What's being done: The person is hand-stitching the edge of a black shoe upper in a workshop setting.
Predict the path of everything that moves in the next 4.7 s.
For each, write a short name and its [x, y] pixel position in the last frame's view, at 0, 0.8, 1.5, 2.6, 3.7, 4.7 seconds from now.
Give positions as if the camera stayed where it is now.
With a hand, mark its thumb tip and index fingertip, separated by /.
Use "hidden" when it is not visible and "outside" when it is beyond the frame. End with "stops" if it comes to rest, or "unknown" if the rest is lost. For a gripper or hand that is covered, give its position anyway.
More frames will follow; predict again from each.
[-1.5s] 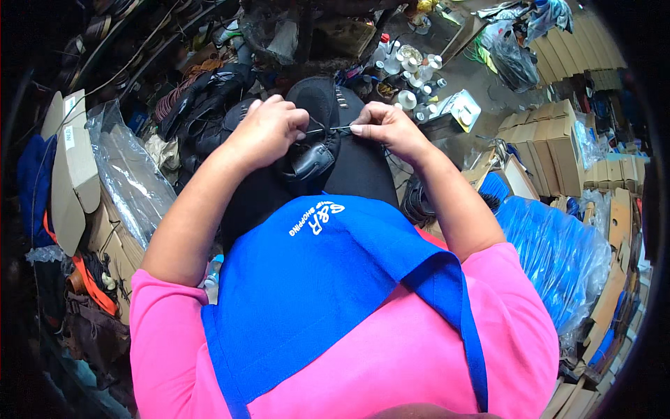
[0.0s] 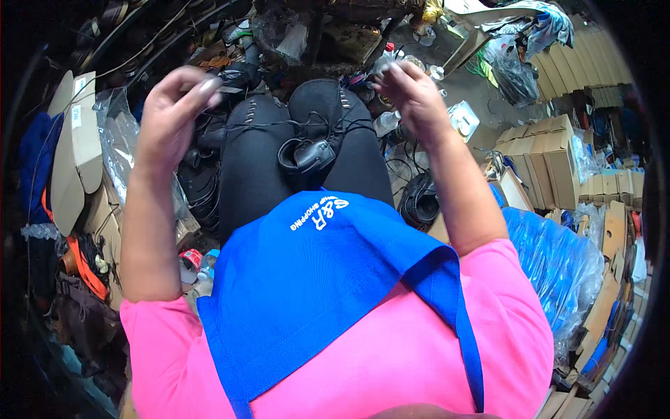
black leather shoe upper: [310, 153] [310, 153] [314, 154] [313, 155] [311, 157] [325, 153]
black stitching thread: [283, 124] [273, 127] [358, 132] hidden [298, 118] hidden
left hand: [209, 86]/[214, 90] [46, 167]/[39, 162] [328, 128]/[322, 118] [319, 123]/[329, 108] [240, 73]/[244, 90] [320, 173]/[314, 150]
right hand: [395, 67]/[382, 69] [508, 187]/[507, 176] [357, 121]/[353, 117] [346, 129]/[343, 126] [393, 91]/[394, 115] [328, 115]/[342, 92]

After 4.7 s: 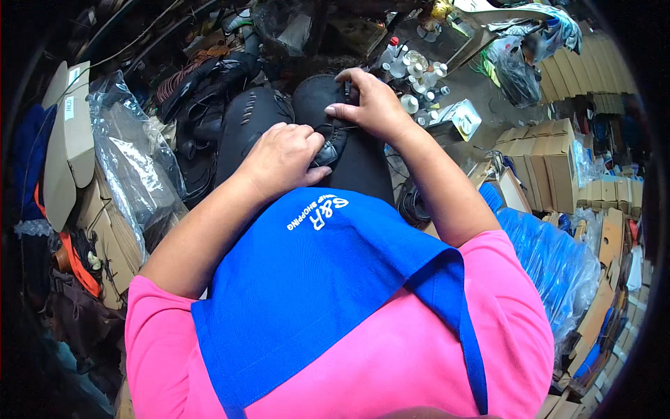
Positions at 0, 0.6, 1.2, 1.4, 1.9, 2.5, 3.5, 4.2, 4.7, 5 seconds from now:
black stitching thread: hidden [281, 98] [357, 134] hidden hidden hidden hidden [352, 133] stops
stitching awl: hidden [347, 132] [352, 119] [347, 124] [345, 123] [340, 122] hidden hidden hidden hidden
left hand: [320, 169]/[315, 145] [340, 117]/[336, 87] [327, 106]/[334, 86] [333, 111]/[337, 97] [330, 113]/[339, 103] [330, 112]/[340, 104] [323, 116]/[338, 103] [300, 130]/[309, 124] [297, 122]/[312, 116] [299, 123]/[308, 120]
right hand: [330, 109]/[346, 86] [354, 142]/[365, 140] [372, 130]/[360, 120] [369, 133]/[357, 122] [360, 133]/[356, 127] [356, 130]/[349, 123] [350, 130]/[344, 120] [360, 131]/[344, 121] [359, 127]/[343, 120] [358, 127]/[343, 120]

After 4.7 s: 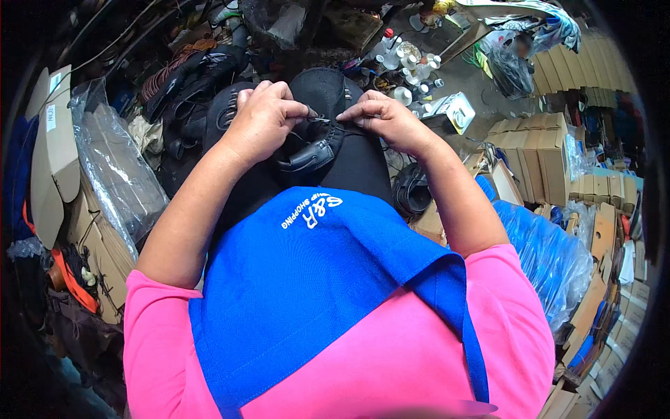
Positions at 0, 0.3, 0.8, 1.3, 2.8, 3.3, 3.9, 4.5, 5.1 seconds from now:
black stitching thread: [351, 130] [351, 129] hidden hidden [304, 96] [308, 108] [313, 122] [359, 135] [306, 125]
steel sewing needle: [325, 120] [325, 121] [324, 120] [336, 122] [340, 124] [338, 122] [335, 116] [352, 115] hidden
steel sewing needle: [315, 118] [316, 119] [318, 116] [315, 120] [313, 116] [318, 120] [309, 122] [278, 123] [246, 125]
left hand: [291, 121]/[307, 115] [294, 122]/[303, 118] [308, 118]/[314, 112] [305, 126]/[305, 115] [291, 124]/[300, 112] [313, 129]/[312, 118] [299, 124]/[296, 119] [309, 126]/[308, 120] [304, 127]/[305, 120]
right hand: [356, 125]/[340, 118] [355, 125]/[340, 118] [355, 125]/[339, 118] [355, 133]/[342, 119] [350, 132]/[340, 118] [344, 129]/[335, 116] [345, 116]/[356, 115] [387, 126]/[390, 127] [356, 123]/[353, 118]

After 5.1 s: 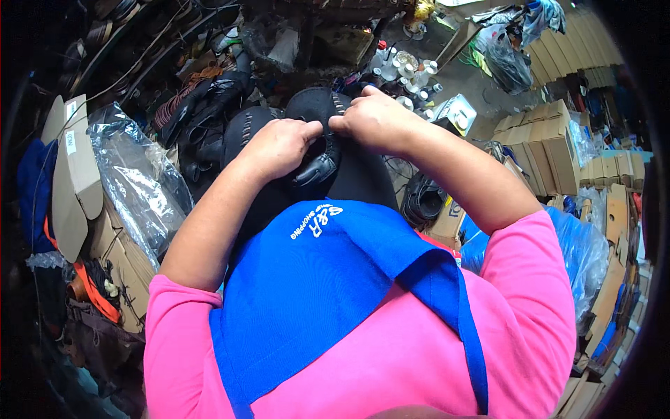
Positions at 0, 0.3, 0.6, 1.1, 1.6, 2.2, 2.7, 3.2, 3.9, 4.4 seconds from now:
black stitching thread: [310, 141] [286, 139] [353, 153] [268, 143] [354, 134] hidden hidden hidden [299, 135] [303, 131]
steel sewing needle: [254, 145] [241, 148] hidden hidden hidden hidden hidden hidden hidden hidden
left hand: [308, 143]/[309, 137] [232, 153]/[234, 147] [325, 117]/[327, 128] [40, 209]/[36, 207] [266, 144]/[272, 109] [327, 134]/[325, 124] [321, 139]/[332, 127] [319, 133]/[330, 116] [230, 127]/[220, 136] [230, 85]/[227, 114]
right hand: [355, 135]/[353, 131] [393, 122]/[385, 118] [324, 68]/[313, 84] [496, 142]/[495, 136] [422, 141]/[414, 130] [351, 135]/[347, 128] [352, 139]/[345, 132] [346, 133]/[344, 129] [365, 96]/[370, 105] [394, 92]/[392, 115]

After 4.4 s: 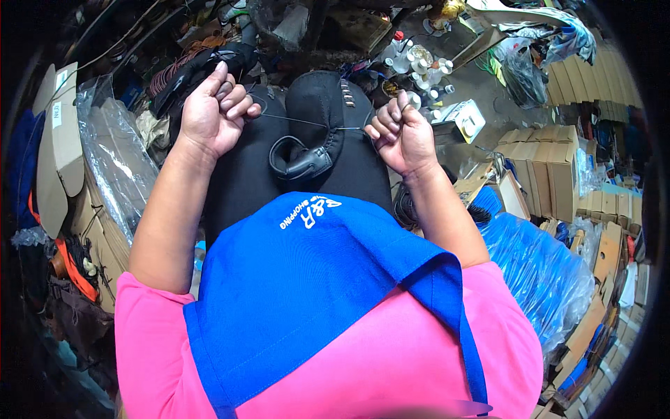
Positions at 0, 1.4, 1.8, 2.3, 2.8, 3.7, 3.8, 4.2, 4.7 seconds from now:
black stitching thread: [298, 120] [353, 134] [353, 134] [353, 134] [353, 134] [353, 134] [353, 134] [335, 129] [311, 123]
steel sewing needle: hidden hidden hidden hidden hidden [344, 122] [341, 122] [323, 120] [326, 123]
stitching awl: hidden [349, 141] [376, 147] [343, 126] [343, 123] hidden hidden hidden hidden
left hand: [224, 61]/[216, 94] [343, 126]/[334, 84] [338, 122]/[329, 84] [325, 109]/[333, 99] [324, 114]/[338, 102] [328, 118]/[340, 105] [329, 118]/[340, 104] [274, 105]/[300, 89] [293, 127]/[299, 121]
right hand: [406, 90]/[399, 115] [359, 153]/[372, 149] [381, 167]/[398, 168] [372, 137]/[359, 126] [367, 132]/[356, 122] [363, 126]/[350, 119] [359, 129]/[345, 121] [356, 138]/[344, 126] [362, 143]/[342, 127]

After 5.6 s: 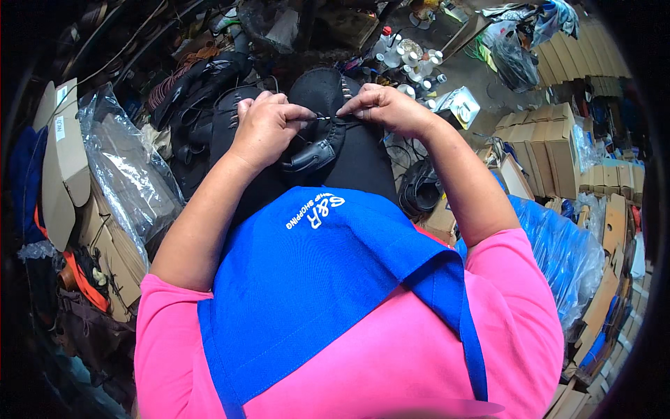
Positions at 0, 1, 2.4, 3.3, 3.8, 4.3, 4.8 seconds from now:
black stitching thread: [349, 124] hidden [354, 127] [288, 126] [355, 129] [263, 125] [355, 119]
steel sewing needle: [332, 117] [330, 116] [350, 107] hidden hidden hidden [339, 103]
steel sewing needle: hidden hidden [319, 120] [258, 136] [279, 123] [300, 110] [320, 99]
left hand: [300, 125]/[307, 119] [321, 127]/[315, 114] [310, 122]/[310, 116] [242, 140]/[244, 136] [309, 134]/[307, 133] [30, 209]/[27, 211] [325, 107]/[323, 78]
right hand: [356, 117]/[341, 114] [336, 119]/[334, 111] [366, 137]/[374, 135] [391, 104]/[384, 101] [339, 94]/[335, 96] [520, 157]/[518, 151] [358, 103]/[352, 96]

